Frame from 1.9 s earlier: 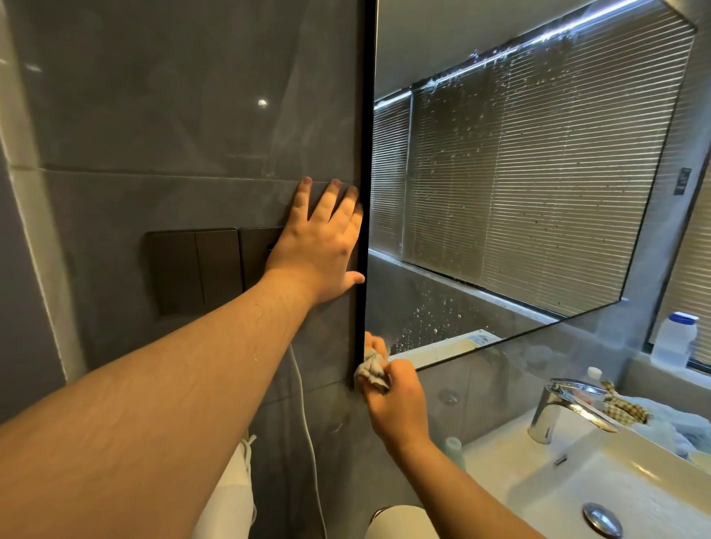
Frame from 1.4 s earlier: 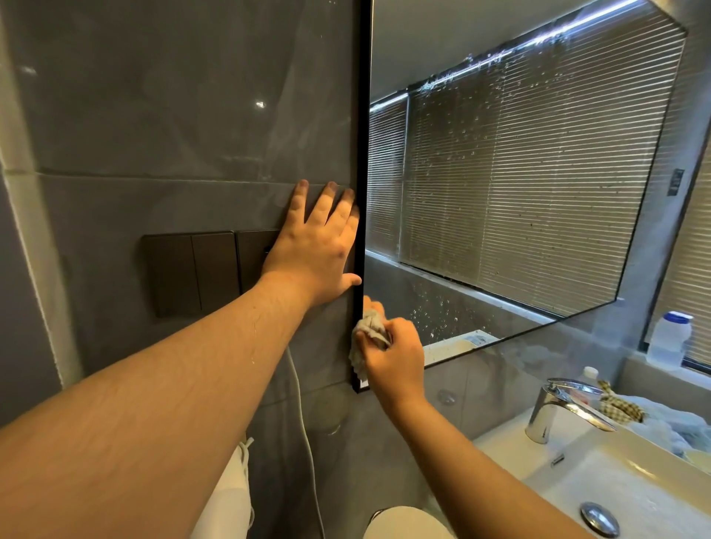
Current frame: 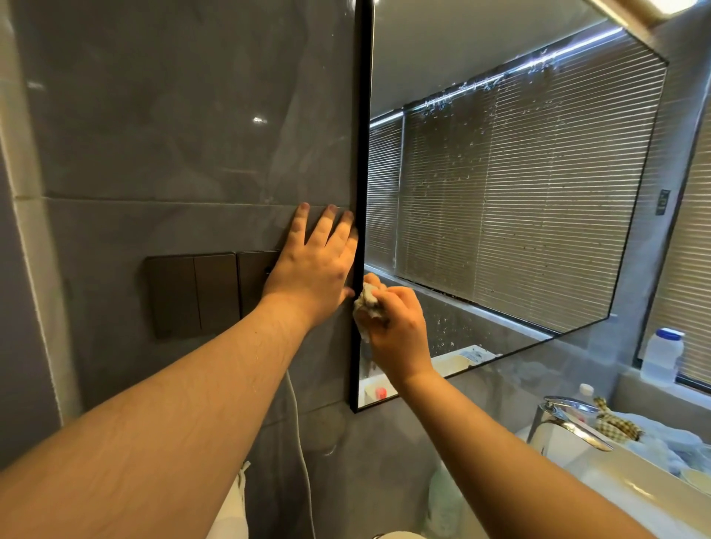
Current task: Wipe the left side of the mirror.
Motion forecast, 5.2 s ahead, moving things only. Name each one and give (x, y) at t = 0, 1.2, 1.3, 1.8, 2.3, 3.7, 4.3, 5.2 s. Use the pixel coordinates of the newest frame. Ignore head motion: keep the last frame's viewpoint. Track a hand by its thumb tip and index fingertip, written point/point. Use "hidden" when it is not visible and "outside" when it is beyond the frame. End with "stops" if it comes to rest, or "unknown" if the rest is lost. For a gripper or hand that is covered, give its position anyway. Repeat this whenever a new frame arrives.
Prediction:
small gray cleaning cloth: (368, 301) (378, 175) (381, 160) (388, 94) (390, 38) (400, 3) outside outside
left hand: (353, 286)/(351, 224) (368, 133)/(357, 16) (368, 134)/(361, 24) (369, 129)/(365, 20) (369, 127)/(366, 16) (373, 63)/outside (373, 68)/outside (373, 71)/outside
right hand: (361, 309)/(368, 291) (372, 172)/(371, 153) (377, 161)/(375, 133) (387, 96)/(388, 69) (378, 30)/(379, 35) outside/(405, 1) (391, 9)/outside outside

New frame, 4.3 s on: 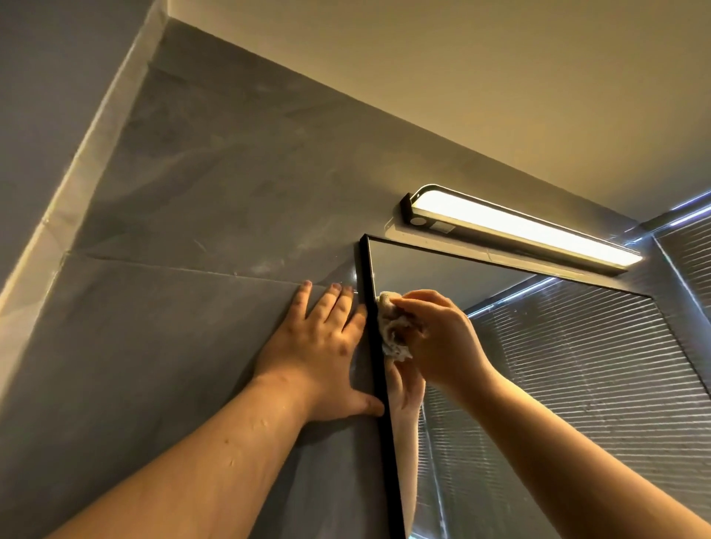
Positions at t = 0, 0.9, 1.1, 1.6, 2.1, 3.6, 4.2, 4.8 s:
small gray cleaning cloth: (394, 323) (392, 325) (404, 373) (388, 298) (391, 304) (413, 441) outside outside
left hand: (389, 398)/(370, 291) (390, 403)/(370, 301) (391, 408)/(365, 320) (391, 472)/(362, 372) (389, 469)/(360, 371) outside/(373, 421) outside/(375, 424) outside/(374, 422)
right hand: (396, 333)/(388, 303) (388, 328)/(384, 310) (408, 384)/(397, 360) (390, 298)/(383, 283) (396, 305)/(390, 290) (417, 442)/(409, 420) outside outside

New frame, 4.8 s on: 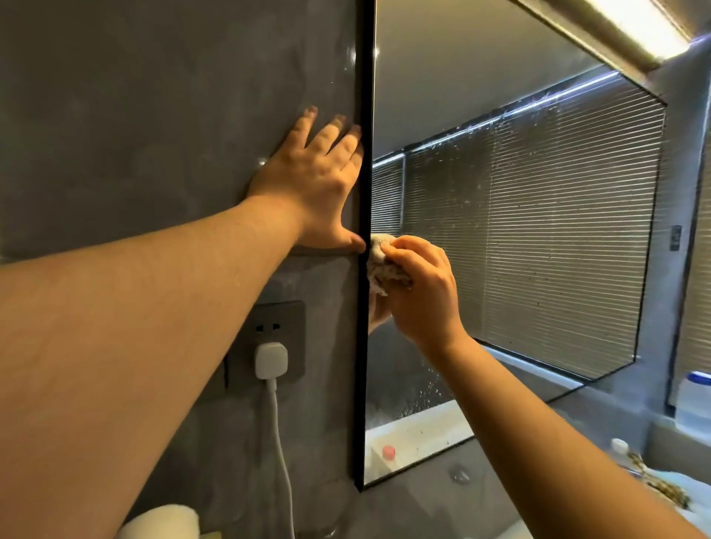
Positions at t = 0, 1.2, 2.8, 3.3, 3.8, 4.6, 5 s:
small gray cleaning cloth: (383, 263) (384, 428) (379, 475) (398, 461) (408, 446) (386, 452) (384, 447)
right hand: (389, 271)/(384, 248) (387, 439)/(394, 427) (376, 488)/(384, 482) (400, 468)/(405, 469) (408, 455)/(413, 437) (389, 456)/(389, 460) (390, 459)/(391, 464)

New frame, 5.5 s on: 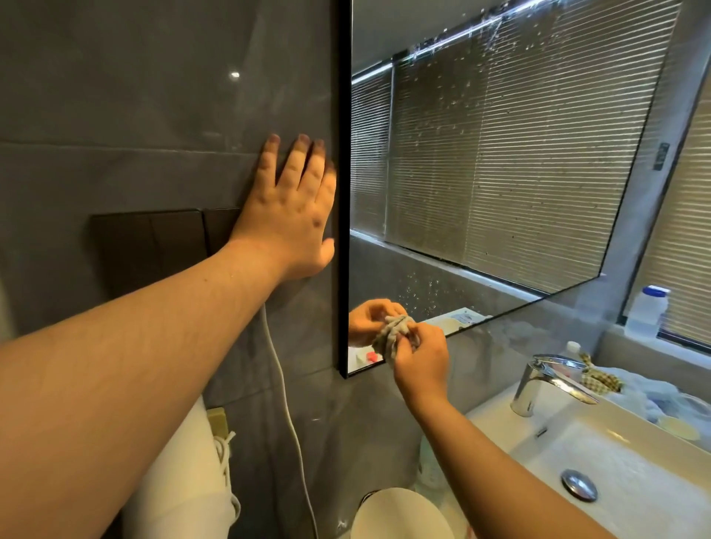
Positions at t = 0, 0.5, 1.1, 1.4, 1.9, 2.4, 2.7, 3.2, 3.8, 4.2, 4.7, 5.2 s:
small gray cleaning cloth: (396, 336) (370, 343) (403, 327) (397, 331) (449, 319) (393, 330) (418, 325) (397, 335) (390, 351) (378, 346) (392, 308) (373, 306)
left hand: (337, 236)/(327, 158) (337, 256)/(330, 191) (352, 271)/(340, 189) stops
right hand: (402, 337)/(402, 341) (370, 351)/(373, 338) (404, 329)/(408, 316) (401, 334)/(402, 321) (450, 319)/(455, 309) (391, 333)/(398, 323) (415, 328)/(421, 314) (393, 345)/(396, 329) (402, 348)/(393, 343) (384, 358)/(393, 333) (387, 314)/(400, 303) (367, 316)/(378, 301)

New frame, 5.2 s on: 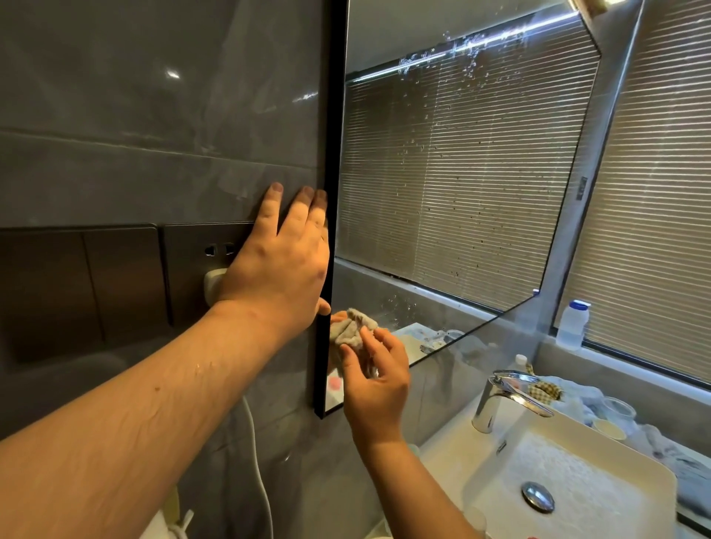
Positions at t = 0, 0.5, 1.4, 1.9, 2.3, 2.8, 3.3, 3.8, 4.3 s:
small gray cleaning cloth: (353, 333) (412, 314) (382, 305) (422, 290) (386, 285) (419, 267) (395, 270) (417, 257) (400, 255)
right hand: (347, 346)/(359, 327) (409, 314)/(415, 307) (381, 303)/(395, 287) (428, 278)/(428, 277) (386, 280)/(391, 271) (422, 253)/(423, 252) (395, 258)/(401, 255) (417, 244)/(419, 244) (402, 243)/(406, 240)

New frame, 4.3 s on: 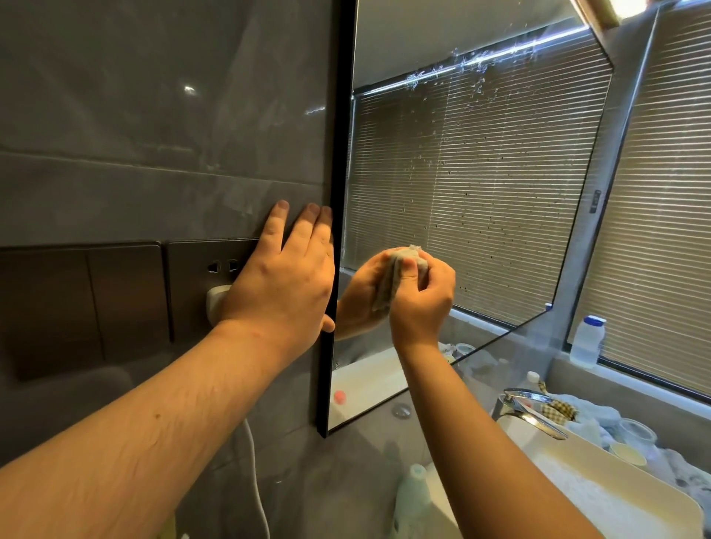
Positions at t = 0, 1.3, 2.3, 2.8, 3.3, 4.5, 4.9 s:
small gray cleaning cloth: (407, 270) (384, 251) (437, 244) (392, 226) (442, 213) (427, 188) (424, 184)
left hand: (341, 313)/(328, 219) (337, 289)/(327, 177) (349, 289)/(333, 168) (349, 287)/(333, 168) (351, 284)/(333, 169) (353, 287)/(334, 166) (352, 234)/(337, 95)
right hand: (409, 258)/(413, 255) (381, 260)/(396, 242) (437, 239)/(442, 237) (390, 221)/(402, 220) (446, 198)/(453, 207) (430, 176)/(436, 186) (424, 172)/(431, 182)

